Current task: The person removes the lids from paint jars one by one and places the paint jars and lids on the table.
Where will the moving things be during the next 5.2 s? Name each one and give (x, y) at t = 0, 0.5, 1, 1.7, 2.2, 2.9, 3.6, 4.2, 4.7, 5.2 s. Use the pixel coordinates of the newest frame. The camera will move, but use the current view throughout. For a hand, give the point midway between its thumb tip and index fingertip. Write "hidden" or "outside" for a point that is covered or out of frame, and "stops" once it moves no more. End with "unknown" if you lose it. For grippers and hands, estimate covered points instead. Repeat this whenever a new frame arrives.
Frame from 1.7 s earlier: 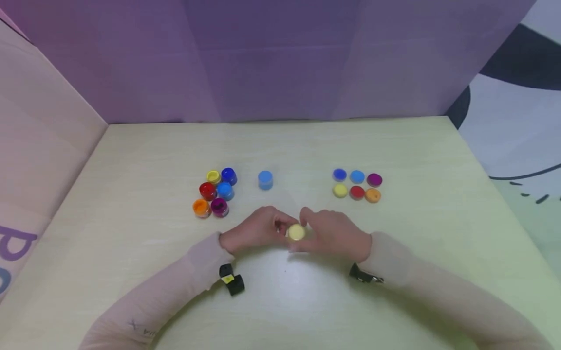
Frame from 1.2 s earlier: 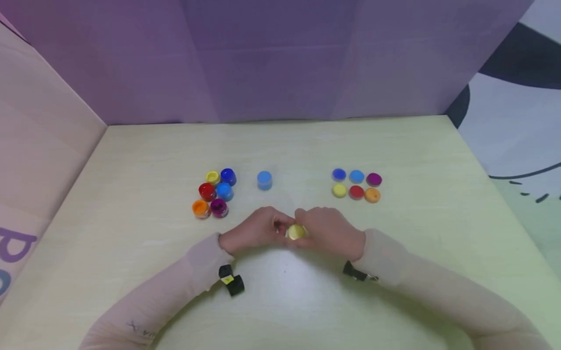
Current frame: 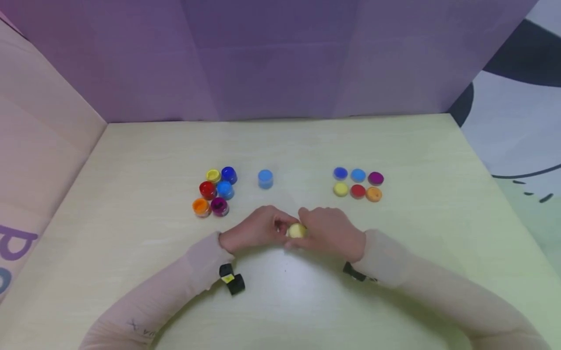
yellow paint jar: (296, 236) (297, 237) (297, 238) (296, 235) (296, 236) (280, 230) (233, 227) (204, 228) (199, 226) (197, 227)
yellow jar lid: (296, 230) (297, 231) (297, 231) (296, 229) (302, 224) (325, 214) (344, 206) (345, 204) (342, 203) hidden
left hand: (300, 235) (299, 235) (300, 238) (300, 235) (301, 235) (284, 232) (238, 231) (208, 229) (202, 227) (199, 228)
right hand: (297, 238) (298, 236) (297, 233) (297, 237) (303, 227) (327, 220) (346, 210) (348, 208) (344, 207) (322, 202)

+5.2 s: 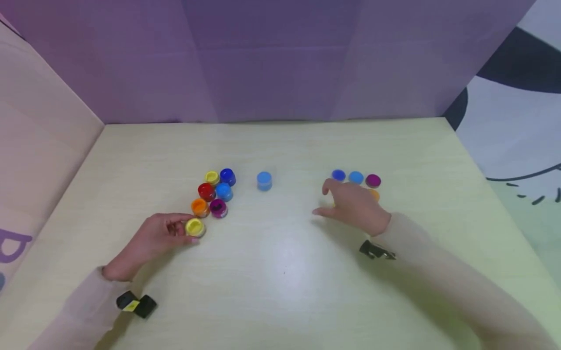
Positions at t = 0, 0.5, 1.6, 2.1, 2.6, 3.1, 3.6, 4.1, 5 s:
light blue paint jar: (265, 185) (265, 185) (264, 183) (280, 196) (289, 221) (293, 229) stops
light blue jar lid: (264, 178) (264, 178) (265, 177) (280, 189) (289, 214) (293, 223) stops
left hand: (197, 230) (197, 230) (222, 219) (262, 217) (287, 221) (296, 227) stops
right hand: (321, 204) (295, 194) (266, 180) (281, 191) (292, 217) (296, 228) stops

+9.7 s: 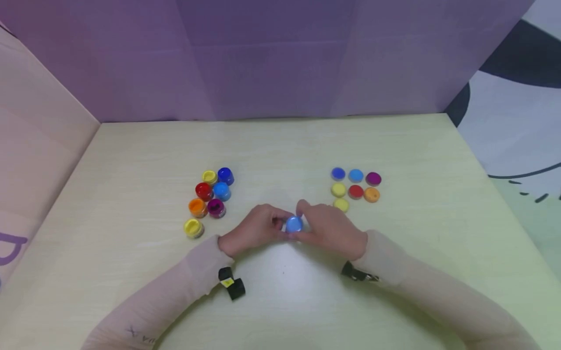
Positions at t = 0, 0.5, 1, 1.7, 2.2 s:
light blue paint jar: (294, 230) (293, 227) (280, 225) (246, 227) (233, 225)
light blue jar lid: (294, 224) (316, 212) (343, 209) (362, 207) (364, 208)
left hand: (298, 231) (299, 229) (285, 228) (250, 232) (236, 230)
right hand: (295, 228) (317, 215) (344, 214) (363, 209) (366, 210)

